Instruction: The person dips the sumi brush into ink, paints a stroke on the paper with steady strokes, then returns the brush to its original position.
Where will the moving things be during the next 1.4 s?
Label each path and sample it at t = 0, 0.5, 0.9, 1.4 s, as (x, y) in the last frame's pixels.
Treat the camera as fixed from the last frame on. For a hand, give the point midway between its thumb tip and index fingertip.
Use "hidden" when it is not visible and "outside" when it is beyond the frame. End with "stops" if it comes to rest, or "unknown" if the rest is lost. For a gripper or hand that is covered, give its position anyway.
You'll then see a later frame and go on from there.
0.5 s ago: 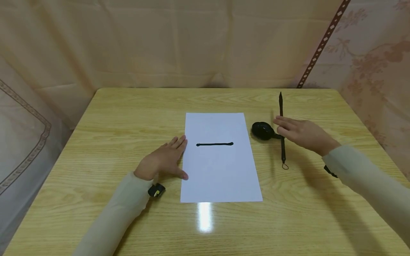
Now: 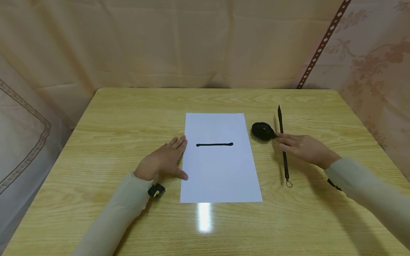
right hand: (285, 146) (284, 154) (284, 155) unknown

